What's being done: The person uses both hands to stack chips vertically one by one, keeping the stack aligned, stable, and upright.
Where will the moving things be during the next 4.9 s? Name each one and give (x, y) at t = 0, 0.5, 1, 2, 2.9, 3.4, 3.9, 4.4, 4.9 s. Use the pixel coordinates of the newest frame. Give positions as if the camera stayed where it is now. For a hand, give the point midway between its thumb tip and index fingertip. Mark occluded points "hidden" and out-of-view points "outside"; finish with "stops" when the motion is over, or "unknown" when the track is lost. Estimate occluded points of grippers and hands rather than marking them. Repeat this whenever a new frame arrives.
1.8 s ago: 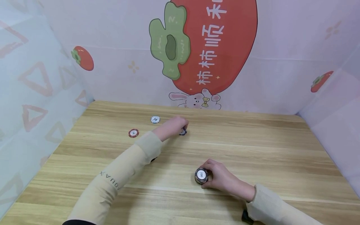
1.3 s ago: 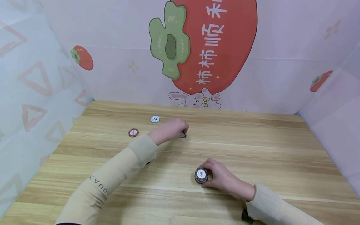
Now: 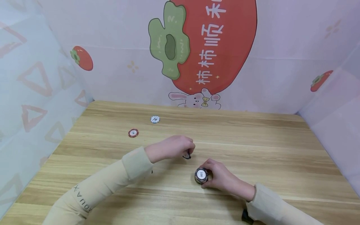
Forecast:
dark blue poker chip: (187, 156) (187, 160) (189, 163) (196, 171) (201, 174) stops
left hand: (186, 154) (187, 159) (190, 161) (193, 168) (197, 172) (195, 167) (184, 152) (174, 133) (166, 120)

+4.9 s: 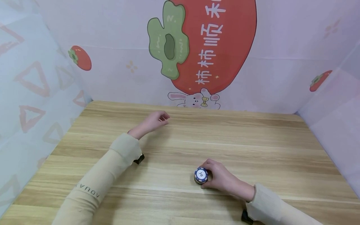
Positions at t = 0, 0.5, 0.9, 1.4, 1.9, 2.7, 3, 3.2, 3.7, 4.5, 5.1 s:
white poker chip: hidden hidden hidden (157, 118) (157, 119) (157, 119) (157, 119) (157, 120) (161, 125) (170, 136) (175, 145)
left hand: (166, 120) (158, 114) (156, 115) (154, 117) (153, 120) (152, 118) (152, 118) (153, 119) (157, 126) (165, 136) (172, 145)

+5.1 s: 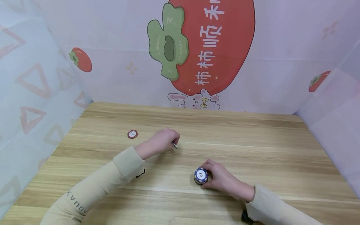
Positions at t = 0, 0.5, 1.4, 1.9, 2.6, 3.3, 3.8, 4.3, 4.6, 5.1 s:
white poker chip: (174, 146) (178, 152) (185, 161) (192, 167) (198, 171) (201, 174) stops
left hand: (172, 145) (176, 152) (184, 158) (190, 164) (194, 168) (197, 171) (197, 172) (196, 168) (188, 168) (174, 151)

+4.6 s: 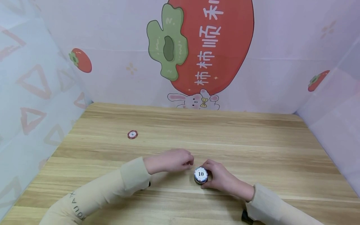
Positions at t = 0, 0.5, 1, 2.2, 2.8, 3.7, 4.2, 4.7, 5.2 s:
red poker chip: (133, 134) (133, 134) (133, 134) (133, 135) (133, 135) (132, 135) (138, 140) (153, 145) (164, 155)
left hand: (188, 167) (174, 151) (163, 139) (131, 133) (128, 134) (129, 133) (137, 138) (151, 146) (162, 155)

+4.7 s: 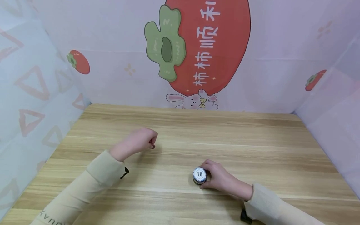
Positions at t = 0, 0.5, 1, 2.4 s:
red poker chip: (152, 146) (163, 156) (172, 163) (192, 170)
left hand: (150, 147) (161, 156) (171, 161) (188, 167)

